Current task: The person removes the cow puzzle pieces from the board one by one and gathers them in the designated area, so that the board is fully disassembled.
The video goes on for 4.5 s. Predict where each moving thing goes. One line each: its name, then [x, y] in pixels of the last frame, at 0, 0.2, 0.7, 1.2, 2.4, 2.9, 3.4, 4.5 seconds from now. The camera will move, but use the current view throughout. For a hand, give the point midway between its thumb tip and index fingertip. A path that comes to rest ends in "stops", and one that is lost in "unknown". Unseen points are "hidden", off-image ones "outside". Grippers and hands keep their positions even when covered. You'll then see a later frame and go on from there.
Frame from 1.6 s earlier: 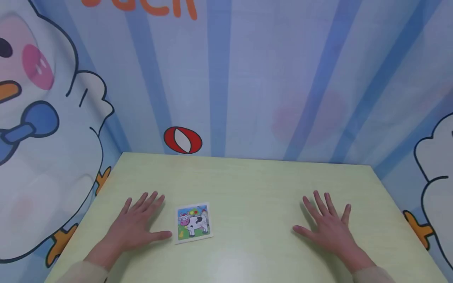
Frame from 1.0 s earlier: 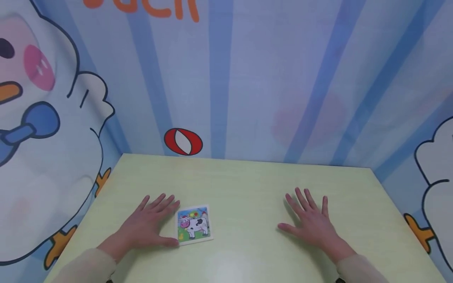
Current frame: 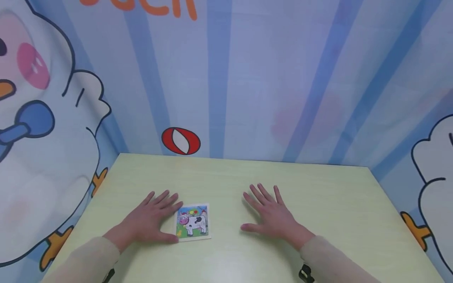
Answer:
left hand: [184, 214] [185, 213] [186, 212] [186, 212] [207, 228] [210, 225] stops
right hand: [241, 204] [236, 206] [222, 209] [214, 209] [206, 194] [202, 194] [198, 196] [191, 201]

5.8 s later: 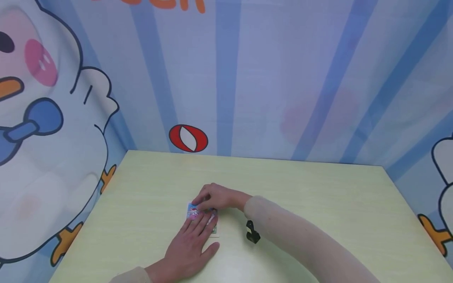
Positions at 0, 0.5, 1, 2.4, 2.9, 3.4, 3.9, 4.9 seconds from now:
blue and pink corner puzzle piece: [193, 208] [193, 208] [193, 208] [192, 206] [192, 206] [195, 204] [214, 196] [242, 200]
right hand: [198, 201] [196, 200] [197, 200] [195, 199] [194, 199] [195, 196] [213, 187] [240, 191]

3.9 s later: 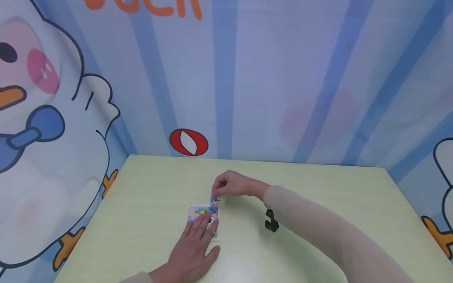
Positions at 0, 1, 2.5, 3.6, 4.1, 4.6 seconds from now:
blue and pink corner puzzle piece: [214, 200] [243, 203] stops
right hand: [214, 191] [241, 194] [227, 193] [210, 193] [205, 198] [202, 205]

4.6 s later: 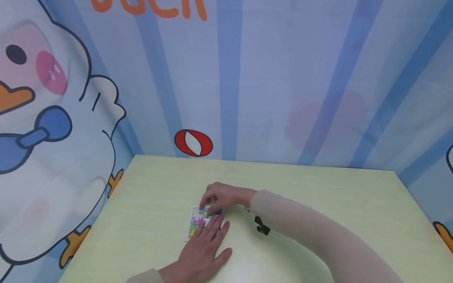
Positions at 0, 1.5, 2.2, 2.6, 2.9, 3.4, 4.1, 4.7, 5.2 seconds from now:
blue puzzle piece with yellow flower: [207, 211] [205, 211] [203, 213] [202, 212] [204, 210] [216, 204] [239, 200] [256, 202] [261, 206]
right hand: [206, 206] [202, 208] [201, 209] [201, 206] [204, 203] [216, 198] [237, 193] [253, 196] [258, 199]

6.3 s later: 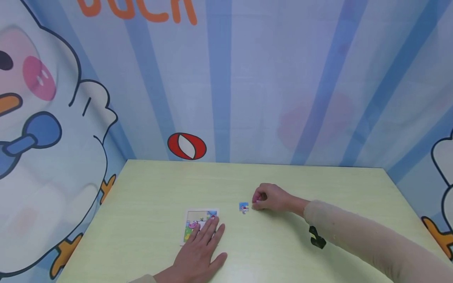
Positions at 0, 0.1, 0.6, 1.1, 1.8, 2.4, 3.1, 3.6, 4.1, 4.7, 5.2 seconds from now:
right hand: [251, 200] [251, 200] [251, 203] [251, 203] [235, 195] [215, 203] [208, 211] stops

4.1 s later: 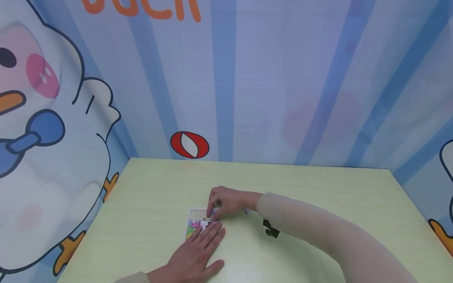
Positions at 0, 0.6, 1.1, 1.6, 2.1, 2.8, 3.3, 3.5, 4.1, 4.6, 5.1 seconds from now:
blue sky corner puzzle piece: [214, 212] [214, 212] [214, 212] [214, 212] [214, 212] [213, 212] [214, 212] [214, 213] [223, 211] [239, 206] [258, 206]
right hand: [212, 212] [212, 213] [212, 212] [212, 212] [211, 213] [211, 212] [213, 208] [214, 208] [222, 202] [236, 198] [255, 198]

